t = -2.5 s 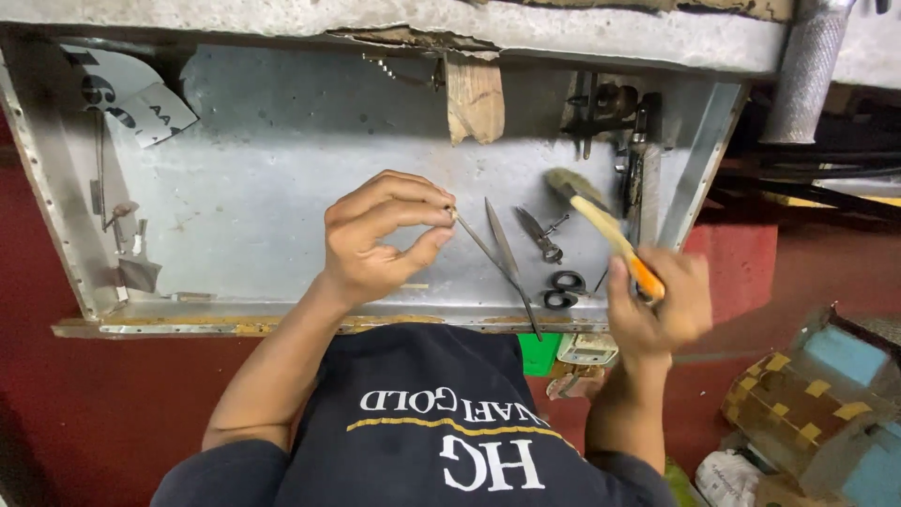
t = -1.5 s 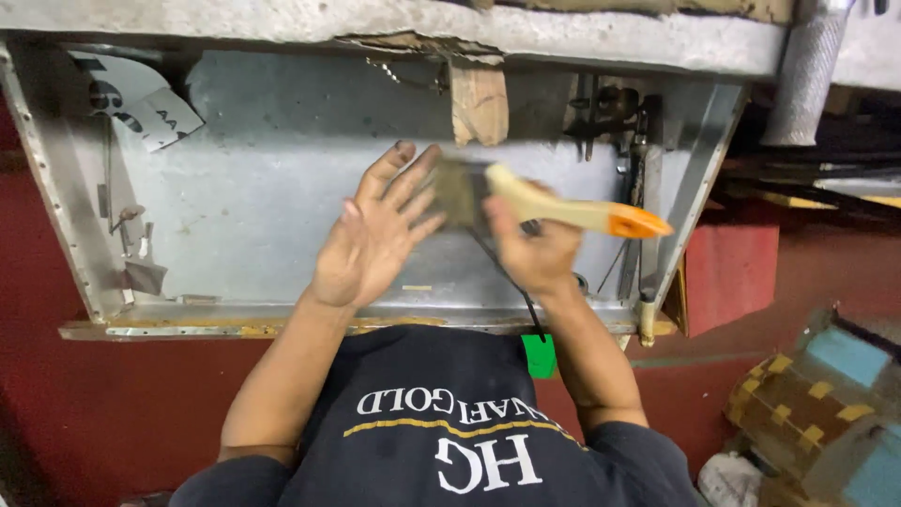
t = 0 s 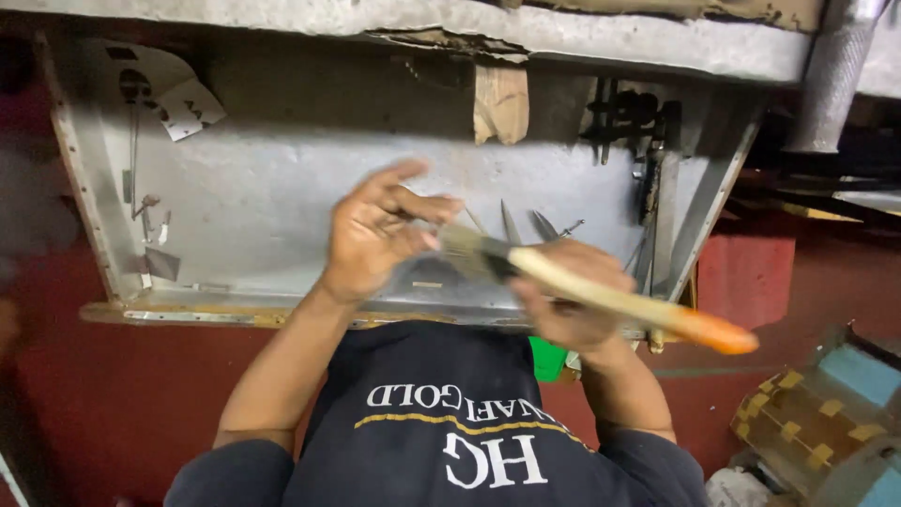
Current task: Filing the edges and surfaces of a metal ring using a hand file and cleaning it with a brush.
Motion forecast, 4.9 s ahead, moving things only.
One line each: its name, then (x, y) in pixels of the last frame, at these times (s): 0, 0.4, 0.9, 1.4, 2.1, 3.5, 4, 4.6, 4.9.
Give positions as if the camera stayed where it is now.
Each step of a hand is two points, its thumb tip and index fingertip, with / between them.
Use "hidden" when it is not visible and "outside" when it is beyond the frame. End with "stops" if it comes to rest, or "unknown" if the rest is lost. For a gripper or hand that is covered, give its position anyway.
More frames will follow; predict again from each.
small metal ring: hidden (436, 203) (414, 154) (457, 176) (465, 244) (470, 278) (487, 278) (494, 295) (502, 304)
paintbrush with orange-tipped handle: (563, 279) (591, 257) (577, 252) (560, 240) (589, 228) (599, 224) stops
left hand: (440, 243)/(421, 164) (436, 214)/(431, 208) (385, 186)/(432, 145) (453, 276)/(456, 183) (457, 257)/(463, 245) (469, 267)/(463, 235) (473, 291)/(484, 286) (486, 322)/(496, 302) (493, 324)/(506, 315)
right hand: (509, 277)/(531, 278) (541, 237)/(560, 242) (535, 228)/(548, 235) (525, 213)/(533, 217) (612, 234)/(592, 216) (466, 286)/(479, 256) (480, 287)/(490, 261) (484, 299)/(495, 273) (509, 293)/(504, 286)

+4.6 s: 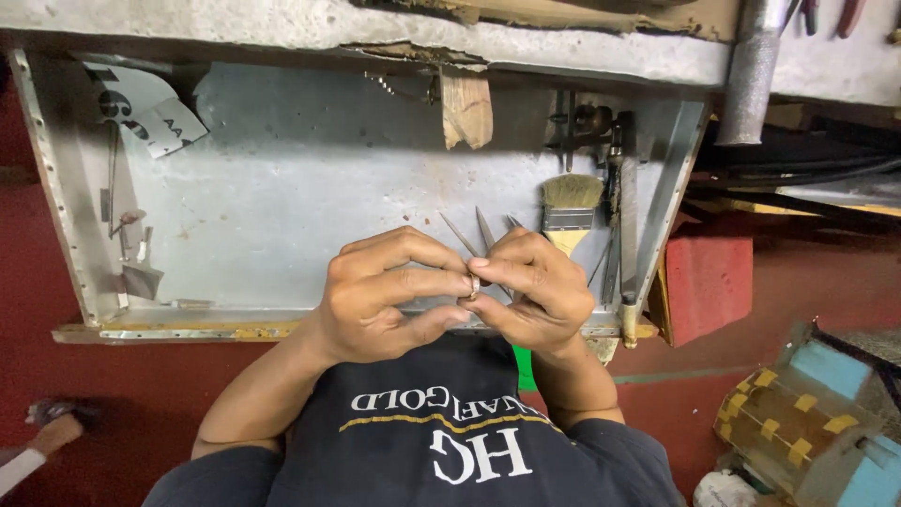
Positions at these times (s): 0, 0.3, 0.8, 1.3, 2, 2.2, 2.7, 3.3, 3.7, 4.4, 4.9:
small metal ring: (473, 286) (481, 292) (482, 293) (461, 272) (464, 263) (465, 263) (465, 263) (466, 263) (463, 265) stops
left hand: (466, 308)/(475, 290) (473, 307)/(484, 298) (468, 293)/(475, 288) (446, 272)/(453, 264) (451, 259)/(459, 253) stops
right hand: (465, 292)/(473, 267) (487, 285)/(482, 279) (489, 289)/(488, 281) (490, 258)/(482, 250) (475, 261)/(473, 256) (476, 261)/(474, 255) (477, 263)/(475, 257) (475, 263)/(475, 257) (474, 269)/(473, 261) (473, 270)/(474, 265) (465, 276)/(468, 271)

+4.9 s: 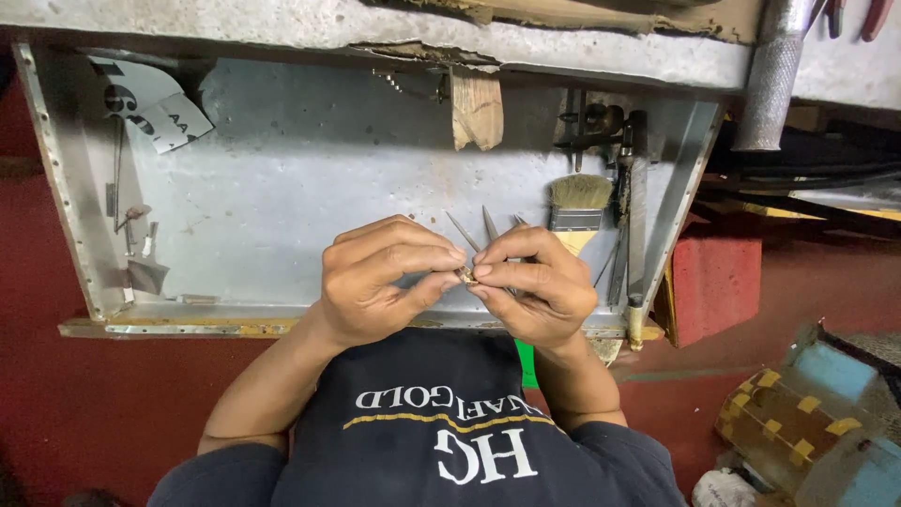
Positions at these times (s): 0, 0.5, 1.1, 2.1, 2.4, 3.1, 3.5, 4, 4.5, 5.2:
small metal ring: (467, 276) (463, 262) (430, 219) (444, 210) (446, 192) (464, 166) stops
slim pointed hand file: (466, 237) (466, 237) (492, 266) (527, 269) (513, 182) (490, 212) (489, 209) (490, 209) (489, 207) (481, 184)
left hand: (457, 266)/(464, 260) (461, 257)/(467, 250) (421, 224)/(429, 194) (448, 229)/(441, 212) (448, 209)/(443, 195) (470, 181)/(459, 168) (474, 175)/(462, 170) stops
right hand: (472, 281)/(475, 276) (479, 273)/(483, 263) (508, 277)/(522, 267) (519, 260)/(521, 262) (522, 214)/(528, 204) (506, 242)/(496, 227) (505, 238)/(493, 224) (507, 242)/(496, 227) (508, 239)/(497, 223) (506, 221)/(489, 204)

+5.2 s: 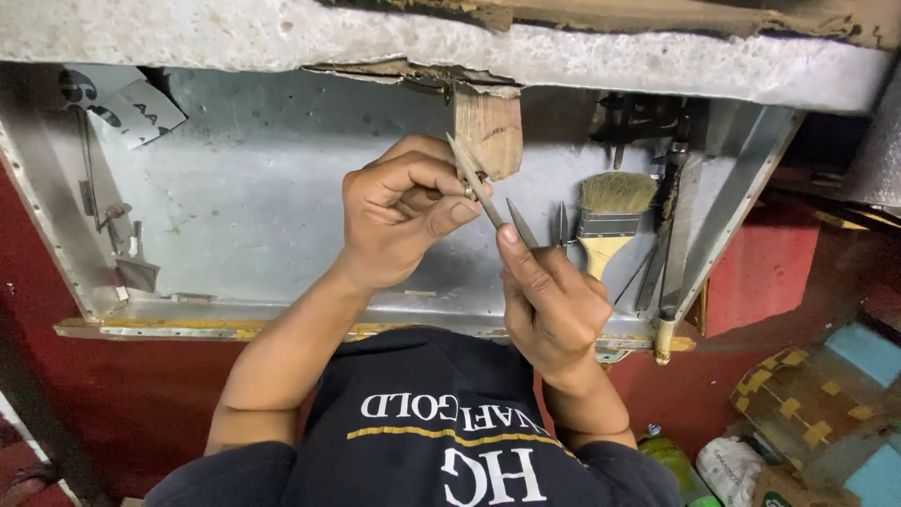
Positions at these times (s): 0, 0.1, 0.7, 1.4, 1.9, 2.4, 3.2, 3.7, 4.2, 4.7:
slim pointed hand file: (491, 211) (502, 209) (504, 217) (491, 209) (491, 209) (491, 208) (499, 228) (512, 224) (507, 217) (502, 232)
right hand: (521, 252)/(501, 234) (523, 247)/(507, 227) (523, 253)/(509, 236) (519, 244)/(502, 229) (517, 247)/(500, 228) (516, 243)/(496, 227) (521, 262)/(506, 247) (529, 261)/(518, 244) (524, 251)/(507, 236) (524, 270)/(509, 254)

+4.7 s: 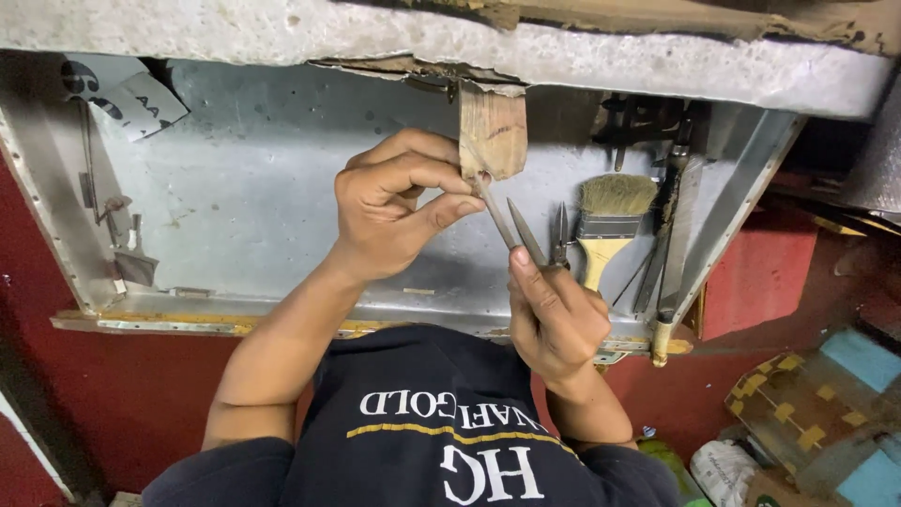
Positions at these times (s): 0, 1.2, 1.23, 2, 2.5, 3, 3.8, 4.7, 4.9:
slim pointed hand file: (504, 231) (505, 231) (505, 231) (501, 236) (506, 234) (502, 208) (489, 241) (487, 214) (489, 213)
right hand: (525, 269)/(510, 253) (511, 258)/(507, 243) (510, 259)/(508, 243) (506, 260)/(504, 249) (511, 261)/(508, 249) (514, 241)/(508, 225) (517, 276)/(504, 262) (505, 247)/(489, 228) (511, 248)/(496, 231)

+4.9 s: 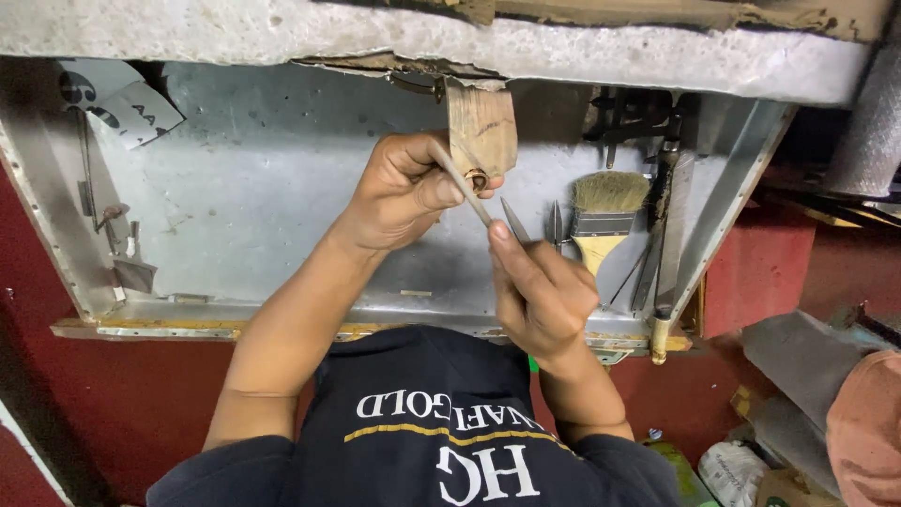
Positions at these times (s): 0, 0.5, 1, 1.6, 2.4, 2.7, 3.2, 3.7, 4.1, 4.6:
slim pointed hand file: (480, 210) (494, 224) (484, 214) (471, 204) (475, 209) (463, 196) (475, 207) (485, 218) (485, 218) (461, 199)
right hand: (504, 245)/(488, 227) (521, 260)/(502, 242) (504, 251)/(491, 231) (508, 242)/(482, 224) (506, 248)/(484, 228) (499, 237)/(478, 217) (504, 247)/(487, 225) (509, 255)/(496, 235) (509, 253)/(496, 232) (491, 239)/(476, 220)

